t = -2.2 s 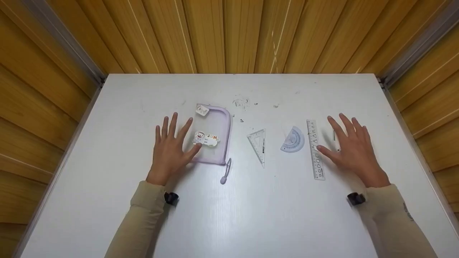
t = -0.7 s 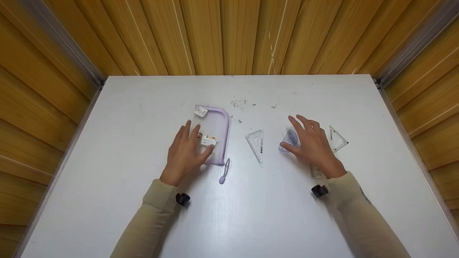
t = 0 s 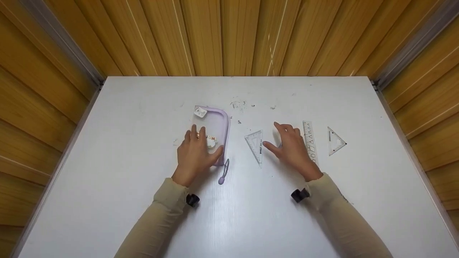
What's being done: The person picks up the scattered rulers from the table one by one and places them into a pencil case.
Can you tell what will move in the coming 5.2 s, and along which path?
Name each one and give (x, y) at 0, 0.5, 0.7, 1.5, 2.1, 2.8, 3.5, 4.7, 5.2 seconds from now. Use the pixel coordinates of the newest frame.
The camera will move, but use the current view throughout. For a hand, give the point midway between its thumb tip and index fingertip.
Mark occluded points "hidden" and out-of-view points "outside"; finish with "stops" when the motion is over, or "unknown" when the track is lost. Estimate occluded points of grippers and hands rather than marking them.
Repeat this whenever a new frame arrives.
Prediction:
clear 30-60 degree set square: (255, 143) (255, 143) (255, 143) (255, 140) (255, 138) (256, 137) (257, 136) (256, 130) (250, 129)
left hand: (216, 140) (220, 143) (220, 145) (221, 152) stops
right hand: (273, 135) (263, 140) (260, 144) (262, 145) (264, 142) (264, 141) (267, 139) (265, 130) (259, 127)

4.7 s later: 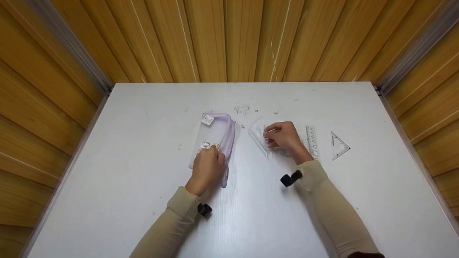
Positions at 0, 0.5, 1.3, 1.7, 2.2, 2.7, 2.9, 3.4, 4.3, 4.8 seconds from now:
clear 30-60 degree set square: (259, 135) (253, 133) (242, 131) (237, 131) (230, 132) (224, 132) (221, 132) (216, 132) (210, 132) (209, 132)
right hand: (268, 135) (262, 132) (250, 132) (245, 131) (238, 130) (233, 131) (232, 132) (227, 133) (222, 135) (222, 136)

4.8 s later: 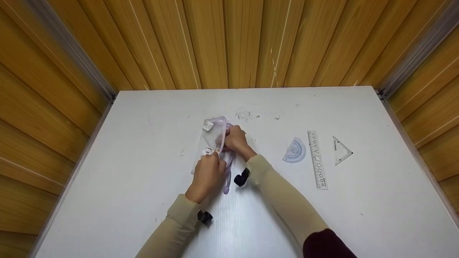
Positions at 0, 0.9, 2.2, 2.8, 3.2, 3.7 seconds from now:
right hand: (223, 142) (223, 142) (227, 142) (230, 138) (235, 136) (245, 133)

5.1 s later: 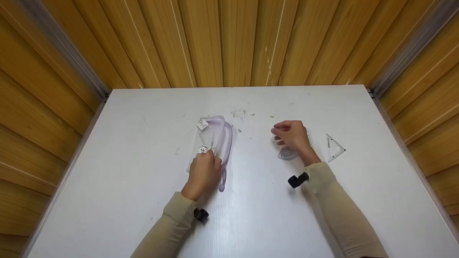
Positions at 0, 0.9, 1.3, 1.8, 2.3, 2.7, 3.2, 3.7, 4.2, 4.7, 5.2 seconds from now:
right hand: (277, 132) (289, 135) (295, 136) (299, 136) (297, 141) (296, 145) (294, 147) (294, 146) (294, 145) (296, 140) (296, 139)

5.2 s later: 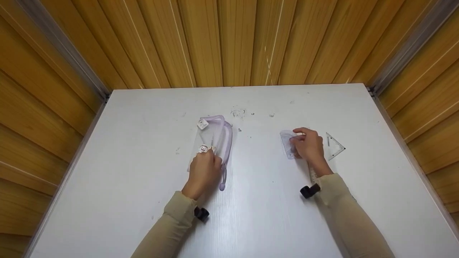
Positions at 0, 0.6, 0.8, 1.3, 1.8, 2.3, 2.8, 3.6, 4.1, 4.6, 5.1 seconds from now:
bluish clear protractor: (289, 144) (288, 142) (286, 141) (283, 139) (279, 136) (274, 134) (268, 134) (261, 132) (254, 133) (248, 133) (242, 133)
right hand: (296, 138) (295, 133) (294, 132) (290, 130) (286, 128) (281, 126) (275, 124) (267, 123) (261, 124) (254, 125) (247, 126)

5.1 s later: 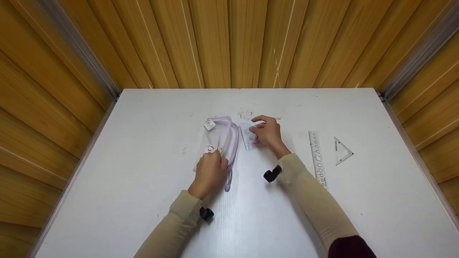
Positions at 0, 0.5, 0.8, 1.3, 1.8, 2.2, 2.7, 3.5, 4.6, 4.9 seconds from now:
bluish clear protractor: (248, 135) (241, 133) (237, 134) (229, 134) (223, 134) (220, 134) (218, 134) stops
right hand: (254, 127) (247, 127) (243, 128) (235, 130) (233, 131) (232, 134) (231, 132) (231, 131) (224, 134) (229, 136)

